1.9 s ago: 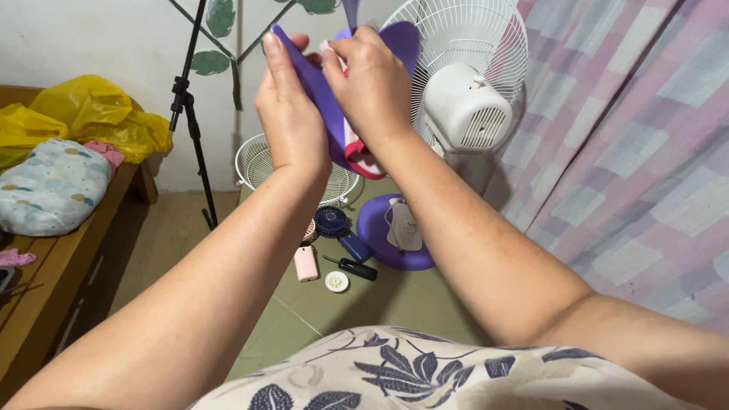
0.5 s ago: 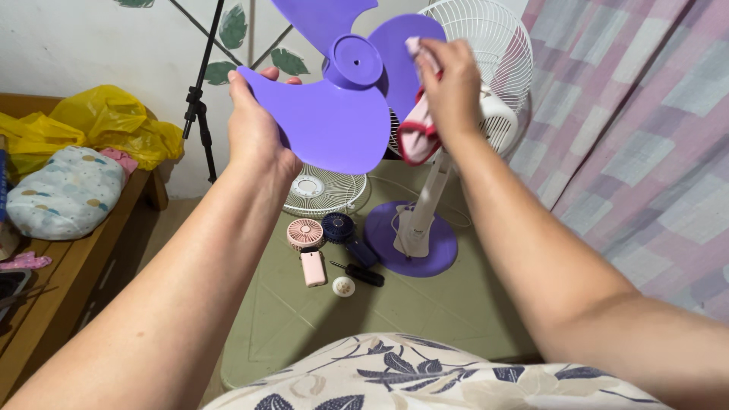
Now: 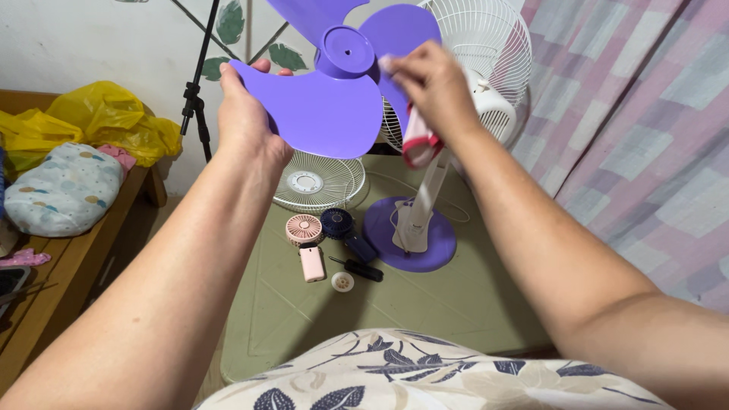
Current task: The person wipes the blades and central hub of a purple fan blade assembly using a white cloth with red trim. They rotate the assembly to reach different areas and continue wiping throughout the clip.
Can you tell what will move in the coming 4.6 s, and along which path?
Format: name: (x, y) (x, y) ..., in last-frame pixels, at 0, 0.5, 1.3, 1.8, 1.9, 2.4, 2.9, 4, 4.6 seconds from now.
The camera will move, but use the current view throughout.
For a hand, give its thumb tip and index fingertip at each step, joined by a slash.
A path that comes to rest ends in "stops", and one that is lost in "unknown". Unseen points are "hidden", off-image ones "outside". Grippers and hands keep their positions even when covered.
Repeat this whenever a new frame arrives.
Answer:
purple fan blade assembly: (344, 59) (348, 66) (344, 68) (365, 89) (356, 86) (350, 78) (358, 104) (377, 113) (374, 104)
white cloth with red trim: (418, 131) (422, 141) (434, 135) (403, 138) (395, 150) (399, 147) (392, 152) (403, 45) (379, 46)
left hand: (223, 67)/(264, 64) (227, 74)/(267, 71) (214, 54)/(259, 58) (251, 41)/(295, 55) (238, 36)/(286, 51) (226, 28)/(276, 43) (245, 45)/(294, 62) (264, 48)/(308, 71) (254, 38)/(298, 61)
right hand: (393, 77)/(389, 66) (392, 96)/(377, 72) (425, 84)/(421, 67) (371, 68)/(361, 45) (369, 95)/(353, 77) (379, 92)/(360, 74) (368, 92)/(354, 71) (393, 50)/(402, 5) (397, 59)/(380, 42)

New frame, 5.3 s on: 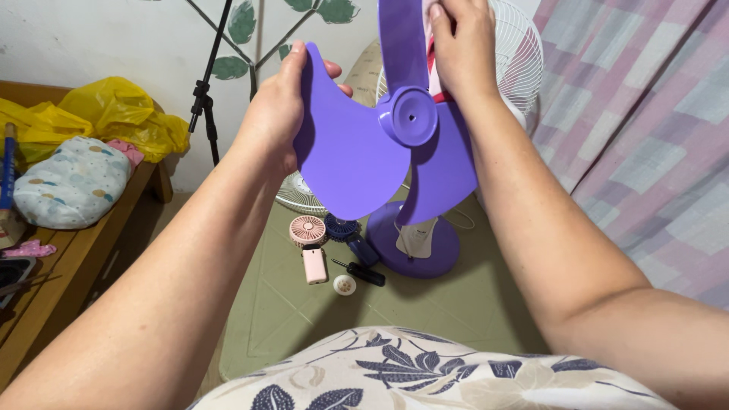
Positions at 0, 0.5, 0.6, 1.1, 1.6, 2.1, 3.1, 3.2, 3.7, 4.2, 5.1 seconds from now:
purple fan blade assembly: (404, 117) (409, 134) (400, 130) (398, 135) (414, 118) (378, 88) (381, 92) (375, 90) (381, 101) (377, 96) (395, 94)
white cloth with red trim: (434, 63) (446, 81) (460, 75) (490, 123) (453, 67) (494, 98) (411, 116) (393, 80) (403, 112) (408, 130) (418, 127)
left hand: (295, 46)/(336, 72) (309, 55)/(346, 86) (301, 48)/(340, 79) (292, 59)/(333, 87) (308, 35)/(348, 67) (255, 6)/(299, 35) (271, 38)/(314, 59) (264, 32)/(311, 53) (278, 37)/(318, 63) (269, 33)/(311, 56) (280, 26)/(324, 52)
right hand: (433, 2)/outside (450, 6)/(449, 2) (458, 26)/(453, 12) (475, 90)/(460, 87) (450, 25)/(437, 7) (489, 41)/(490, 25) (406, 89)/(404, 62) (393, 96)/(389, 67) (409, 97)/(394, 72) (409, 93)/(393, 69) (425, 72)/(414, 41)

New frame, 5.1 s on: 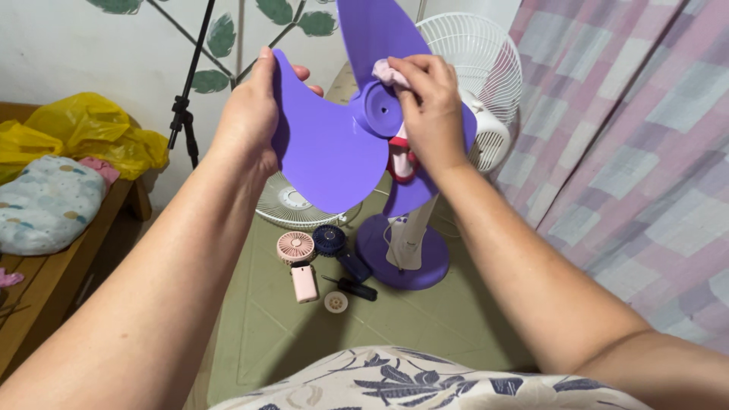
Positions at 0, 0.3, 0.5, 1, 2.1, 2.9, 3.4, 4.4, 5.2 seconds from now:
purple fan blade assembly: (376, 112) (364, 73) (373, 80) (354, 79) (313, 50) (320, 72) (327, 88) (341, 116) (346, 101)
white cloth with red trim: (400, 142) (411, 146) (437, 124) (417, 183) (417, 158) (402, 161) (423, 141) (362, 148) (324, 179)
left hand: (263, 50)/(306, 73) (231, 25)/(279, 43) (244, 33)/(292, 53) (223, 39)/(270, 54) (190, 74)/(230, 69) (216, 106)/(248, 102) (251, 121)/(278, 130) (305, 92)/(330, 98) (265, 53)/(312, 87)
right hand: (404, 91)/(393, 63) (423, 127)/(406, 96) (448, 87)/(443, 56) (418, 158)/(403, 145) (429, 111)/(438, 82) (420, 112)/(432, 91) (439, 74)/(432, 66) (358, 125)/(351, 94) (316, 137)/(303, 102)

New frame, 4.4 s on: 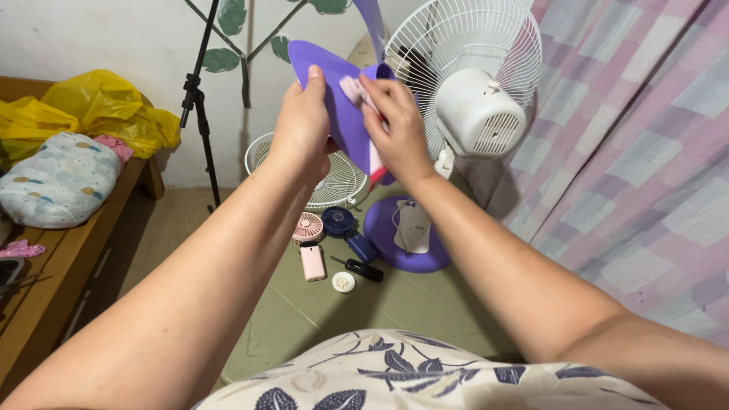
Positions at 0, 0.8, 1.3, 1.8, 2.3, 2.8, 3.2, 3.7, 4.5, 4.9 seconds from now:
purple fan blade assembly: (347, 97) (354, 80) (357, 83) (354, 81) (340, 88) (333, 97) (347, 94) (359, 91) (345, 79) (341, 86)
white cloth with red trim: (369, 131) (330, 162) (335, 164) (336, 165) (343, 161) (345, 153) (342, 179) (342, 172) (347, 160) (360, 127)
left hand: (311, 70)/(337, 78) (270, 26)/(318, 65) (279, 32)/(322, 70) (274, 35)/(315, 66) (265, 38)/(306, 70) (267, 37)/(306, 72) (276, 55)/(317, 91) (280, 49)/(323, 83) (277, 37)/(319, 76) (300, 43)/(323, 97)
right hand: (365, 106)/(360, 73) (322, 118)/(309, 80) (325, 124)/(313, 87) (327, 126)/(310, 95) (335, 126)/(318, 97) (334, 107)/(324, 81) (320, 130)/(308, 102) (320, 115)/(311, 90) (326, 95)/(322, 66) (354, 64)/(354, 41)

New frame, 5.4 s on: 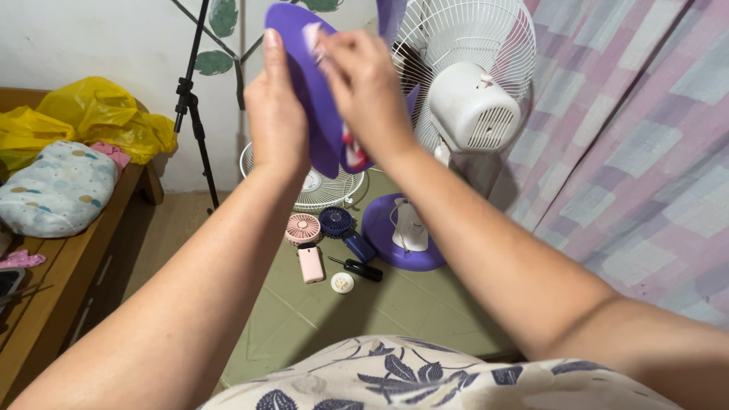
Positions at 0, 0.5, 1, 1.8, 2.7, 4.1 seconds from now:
purple fan blade assembly: (328, 82) (336, 124) (349, 157) (346, 135) (354, 131) (346, 139)
white cloth with red trim: (351, 139) (385, 182) (388, 210) (402, 205) (389, 185) (382, 186)
left hand: (267, 39)/(314, 75) (232, 104)/(266, 106) (256, 142)/(286, 144) (245, 133)/(277, 130) (257, 116)/(291, 116) (256, 119)/(289, 123)
right hand: (326, 63)/(321, 36) (374, 140)/(371, 123) (375, 162)/(374, 149) (398, 162)/(395, 149) (368, 143)/(368, 134) (362, 153)/(368, 74)

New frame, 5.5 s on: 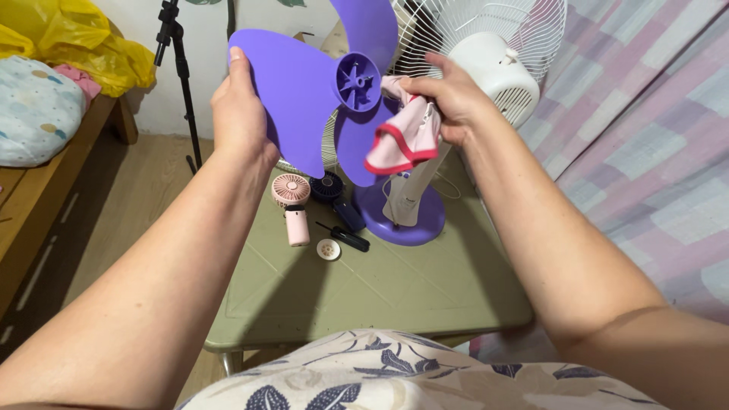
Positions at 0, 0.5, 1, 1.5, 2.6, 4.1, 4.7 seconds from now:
purple fan blade assembly: (354, 84) (354, 88) (344, 99) (353, 85) (375, 96) (391, 96) (381, 74)
white cloth with red trim: (406, 134) (391, 145) (385, 151) (363, 135) (399, 156) (416, 144) (392, 118)
left hand: (231, 48)/(273, 55) (247, 42)/(286, 49) (242, 37)/(280, 49) (254, 33)/(293, 56) (288, 22)/(318, 51) (296, 20)/(330, 46) (289, 6)/(325, 29)
right hand: (409, 84)/(427, 57) (376, 94)/(366, 43) (366, 109)/(347, 60) (374, 84)/(408, 51) (391, 117)/(394, 70) (418, 90)/(431, 49) (406, 69)/(442, 44)

